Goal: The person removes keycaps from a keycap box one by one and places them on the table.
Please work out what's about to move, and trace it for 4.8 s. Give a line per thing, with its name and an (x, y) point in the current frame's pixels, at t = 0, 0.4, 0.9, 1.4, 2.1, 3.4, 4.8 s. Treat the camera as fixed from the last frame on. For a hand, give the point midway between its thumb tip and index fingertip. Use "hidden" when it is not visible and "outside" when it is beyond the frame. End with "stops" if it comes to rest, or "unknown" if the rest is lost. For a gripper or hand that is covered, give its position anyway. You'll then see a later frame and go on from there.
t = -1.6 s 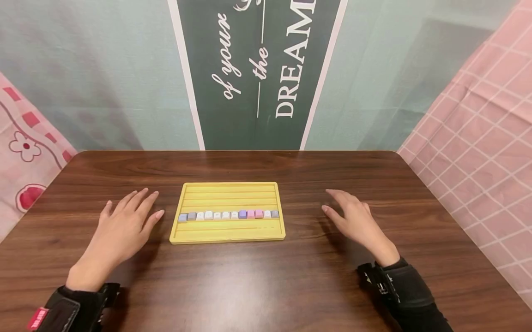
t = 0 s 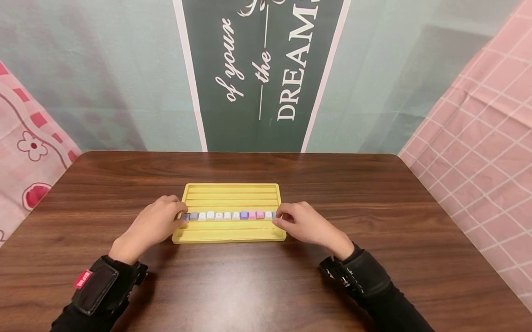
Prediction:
light blue keycap: (185, 217) (185, 217) (186, 217) (185, 216) (183, 229) (179, 251) (178, 250)
left hand: (189, 220) (189, 220) (189, 221) (187, 220) (187, 235) (181, 259) (177, 251)
right hand: (280, 224) (272, 230) (268, 232) (269, 230) (279, 218) (287, 214) (284, 216)

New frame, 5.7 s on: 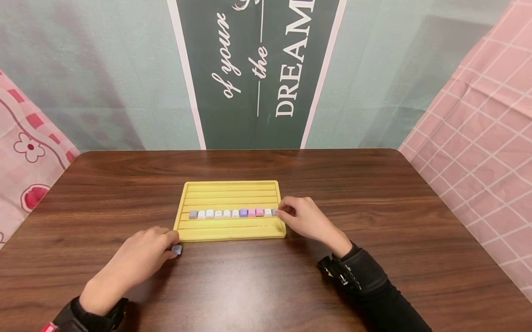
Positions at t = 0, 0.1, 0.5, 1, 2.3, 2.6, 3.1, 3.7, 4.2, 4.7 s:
left hand: (177, 256) (178, 256) (178, 257) (181, 246) (196, 217) (197, 217) (197, 218) (196, 220) (196, 220) (192, 224)
right hand: (282, 215) (281, 216) (281, 216) (281, 216) (292, 207) (296, 206) (297, 207) (297, 207) (293, 206) (288, 208)

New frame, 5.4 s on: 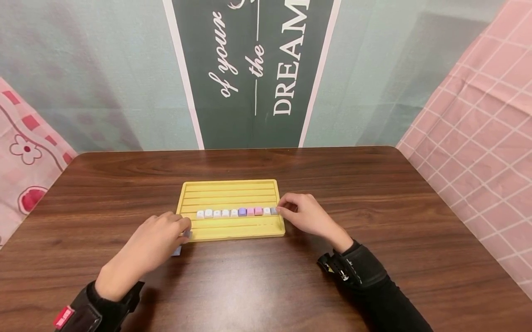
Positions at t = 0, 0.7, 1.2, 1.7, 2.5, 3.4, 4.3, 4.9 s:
gray keycap: (188, 234) (190, 249) (190, 250) (189, 249) hidden (188, 250) stops
left hand: (188, 243) (191, 255) (190, 256) (190, 255) (191, 253) (185, 255) (190, 252) (198, 232)
right hand: (282, 212) (278, 216) (276, 218) (275, 220) (275, 223) (285, 211) stops

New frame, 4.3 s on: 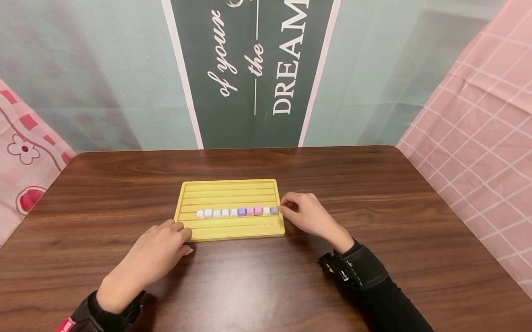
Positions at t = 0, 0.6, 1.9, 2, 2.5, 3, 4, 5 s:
white keycap: (200, 214) (200, 214) (199, 214) (200, 214) (200, 214) (200, 213) (197, 214) (196, 224)
left hand: (189, 252) (197, 232) (201, 218) (202, 218) (202, 219) (201, 218) (198, 219) (197, 228)
right hand: (284, 211) (285, 210) (292, 207) (293, 207) (295, 208) (295, 207) (290, 207) (285, 211)

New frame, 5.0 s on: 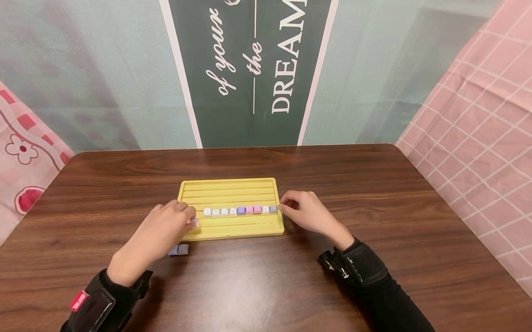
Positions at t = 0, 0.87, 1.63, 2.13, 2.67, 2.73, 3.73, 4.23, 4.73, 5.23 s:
white keycap: (194, 223) (196, 240) (194, 249) stops
left hand: (196, 227) (199, 246) (194, 253) stops
right hand: (284, 209) (280, 214) (275, 218) (275, 218) (274, 219) (274, 219) (271, 225) stops

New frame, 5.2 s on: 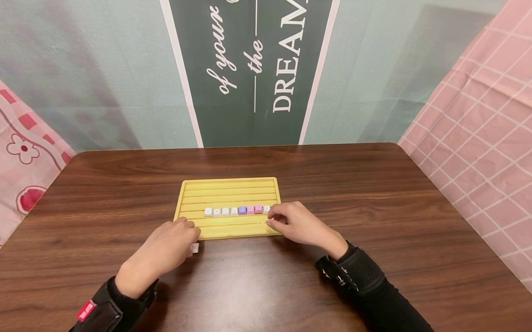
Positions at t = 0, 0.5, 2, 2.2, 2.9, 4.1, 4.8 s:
left hand: (191, 252) (190, 251) (180, 225) (175, 226) (176, 234) (168, 229) (167, 226)
right hand: (273, 224) (272, 225) (273, 224) (273, 223) (273, 221) (247, 215) (228, 214)

